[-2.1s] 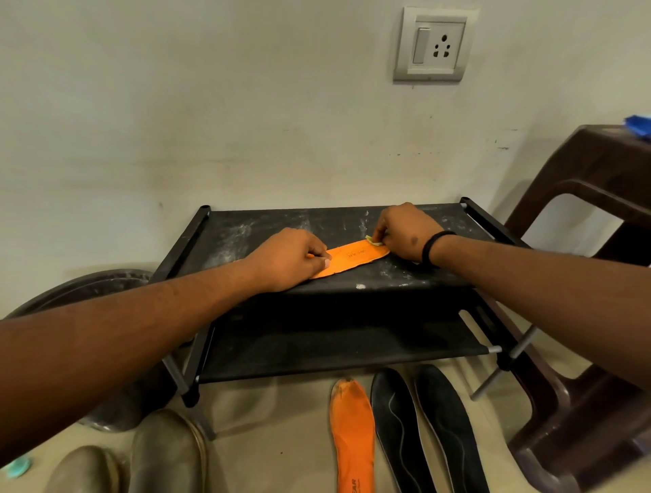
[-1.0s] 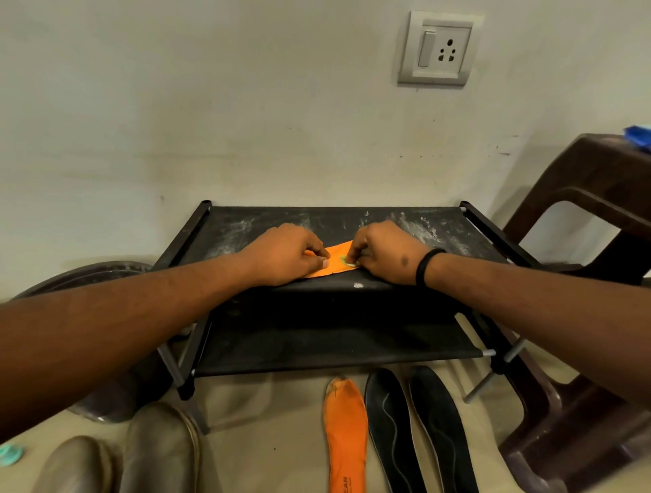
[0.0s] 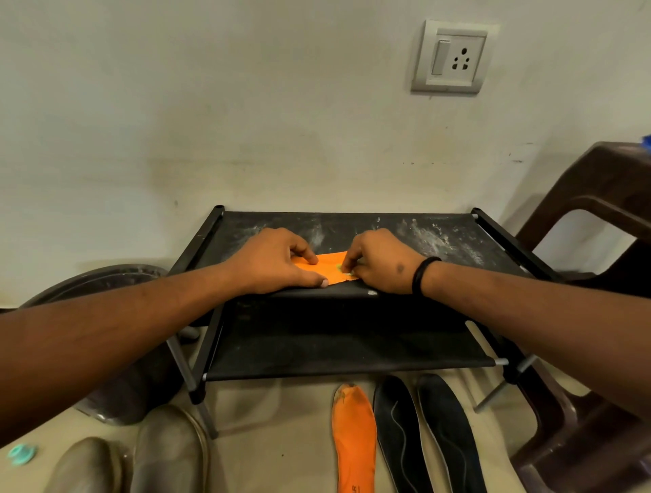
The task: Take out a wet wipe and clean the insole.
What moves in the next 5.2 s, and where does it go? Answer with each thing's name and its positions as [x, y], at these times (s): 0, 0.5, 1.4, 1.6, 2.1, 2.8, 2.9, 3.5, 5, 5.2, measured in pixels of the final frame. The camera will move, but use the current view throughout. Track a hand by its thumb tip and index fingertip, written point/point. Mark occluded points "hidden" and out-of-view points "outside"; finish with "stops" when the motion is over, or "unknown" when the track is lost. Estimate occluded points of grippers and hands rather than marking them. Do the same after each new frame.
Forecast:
white wet wipe: [350, 273] [341, 265] [360, 269] [364, 270] [358, 274] [369, 261] [366, 261] [350, 262] [430, 285] [381, 262]
right hand: [361, 262]/[347, 266] [354, 262]/[339, 265] [369, 264]/[357, 266] [379, 262]/[367, 263] [371, 264]/[357, 270] [376, 258]/[365, 261] [362, 264]/[352, 265] [360, 256]/[348, 261] [386, 264]/[377, 271] [390, 255]/[380, 260]

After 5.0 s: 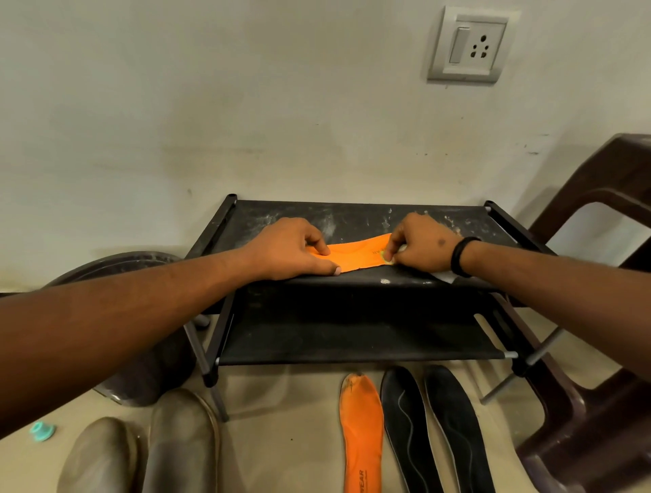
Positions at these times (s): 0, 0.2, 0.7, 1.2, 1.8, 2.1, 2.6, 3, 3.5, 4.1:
orange insole: [341, 256] [341, 255] [342, 257] [346, 256] [357, 256] [357, 201] [389, 228] [372, 230] [379, 238] [356, 244]
white wet wipe: [442, 275] [393, 252] [411, 264] [442, 263] [430, 242] [441, 197] [449, 226] [442, 261] [401, 248] [367, 258]
left hand: [338, 267]/[330, 256] [339, 265]/[330, 255] [339, 268]/[329, 258] [342, 267]/[325, 263] [389, 239]/[373, 233] [389, 139]/[378, 156] [366, 218]/[346, 234] [348, 245]/[337, 202] [363, 262]/[344, 247] [357, 261]/[346, 247]
right hand: [398, 254]/[389, 260] [402, 246]/[392, 250] [377, 240]/[369, 243] [406, 241]/[398, 244] [410, 216]/[406, 208] [424, 163]/[420, 155] [428, 191]/[415, 190] [413, 233]/[397, 236] [410, 243]/[398, 247] [374, 250]/[362, 255]

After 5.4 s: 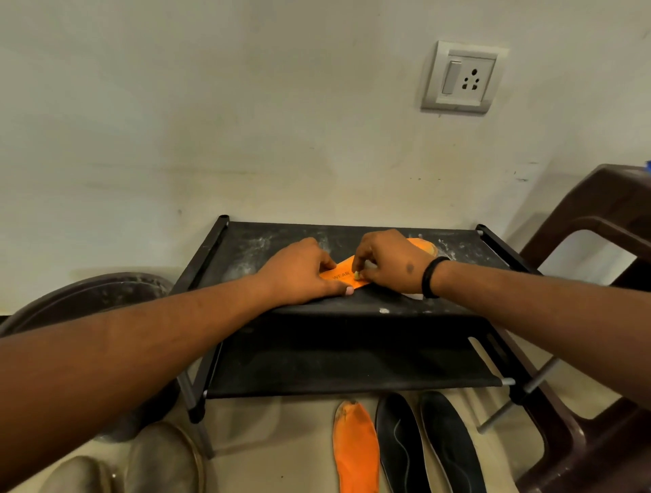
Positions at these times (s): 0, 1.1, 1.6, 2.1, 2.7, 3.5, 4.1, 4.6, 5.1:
orange insole: [346, 270] [366, 268] [363, 270] [356, 274] [362, 274] [353, 274] [358, 273] [355, 271] [350, 274]
white wet wipe: [410, 295] [370, 252] [367, 258] [356, 264] [386, 273] [358, 265] [390, 281] [366, 260] [364, 263]
left hand: [354, 289]/[334, 277] [359, 285]/[341, 277] [357, 288]/[343, 273] [357, 286]/[335, 282] [353, 288]/[319, 286] [358, 288]/[335, 286] [358, 285]/[336, 273] stops
right hand: [361, 269]/[353, 271] [376, 254]/[372, 256] [373, 257]/[368, 259] [361, 261]/[358, 264] [362, 255]/[360, 258] [362, 267]/[359, 268] [357, 257]/[355, 261] [366, 262]/[359, 261] [361, 261]/[352, 264]

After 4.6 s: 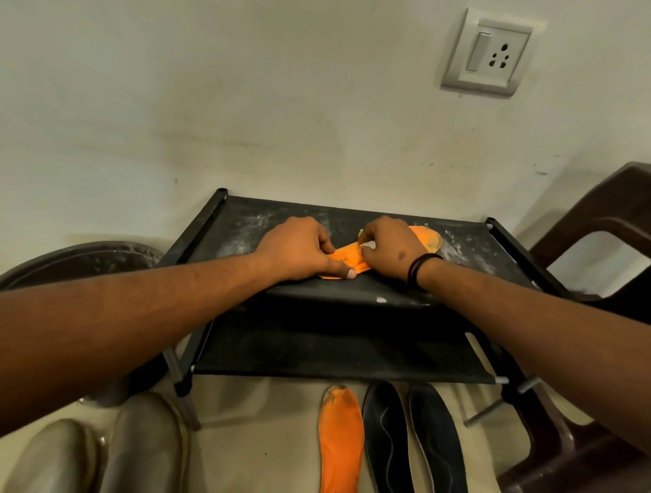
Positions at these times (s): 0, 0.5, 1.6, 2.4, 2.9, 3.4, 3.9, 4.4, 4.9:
white wet wipe: [367, 245] [364, 248] [354, 248] [373, 240] [371, 241] [369, 242] [364, 238] [396, 272] [395, 272]
right hand: [367, 247]/[360, 246] [361, 246]/[352, 249] [352, 249]/[341, 252] [373, 246]/[362, 247] [365, 256]/[361, 261] [364, 241]/[362, 241] stops

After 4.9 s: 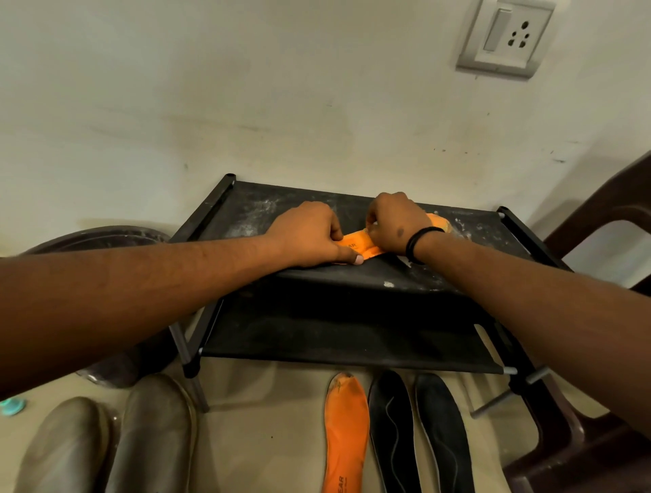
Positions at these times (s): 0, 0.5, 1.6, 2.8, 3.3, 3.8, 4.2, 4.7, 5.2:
orange insole: [362, 243] [369, 240] [374, 238] [387, 236] [374, 237] [361, 237] [380, 238] [380, 238] [364, 240]
white wet wipe: [404, 260] [411, 258] [432, 272] [452, 272] [429, 271] [413, 270] [420, 252] [385, 222] [399, 256]
left hand: [363, 257]/[340, 245] [364, 257]/[340, 246] [363, 259]/[357, 235] [375, 251]/[360, 252] [373, 252]/[359, 253] [372, 251]/[350, 241] [378, 253]/[352, 242] [377, 251]/[338, 245] [375, 249]/[336, 245]
right hand: [372, 225]/[370, 227] [385, 223]/[379, 225] [393, 238]/[383, 242] [418, 235]/[415, 238] [389, 240]/[384, 242] [373, 242]/[366, 244] [394, 221]/[389, 225] [388, 217]/[386, 218] [369, 228]/[366, 233]

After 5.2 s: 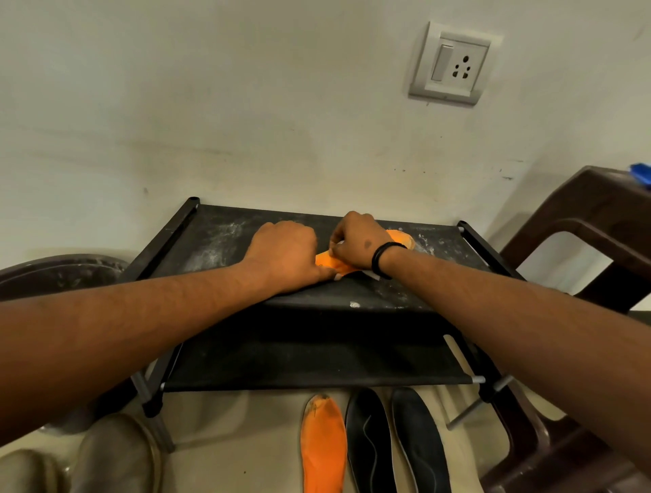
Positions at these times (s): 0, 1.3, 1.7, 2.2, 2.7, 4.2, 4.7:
orange insole: [330, 260] [348, 255] [342, 256] [348, 250] [355, 254] [356, 254] [349, 257]
white wet wipe: [366, 273] [407, 273] [359, 258] [364, 257] [374, 260] [376, 257] [362, 249]
left hand: [341, 269]/[303, 267] [342, 271]/[302, 266] [342, 272]/[303, 267] [340, 269]/[337, 263] [341, 269]/[348, 263] stops
right hand: [335, 247]/[333, 252] [373, 245]/[372, 246] [363, 255]/[360, 257] [357, 261]/[354, 267] [372, 263]/[369, 267] [368, 256]/[369, 257] [360, 250]/[358, 255]

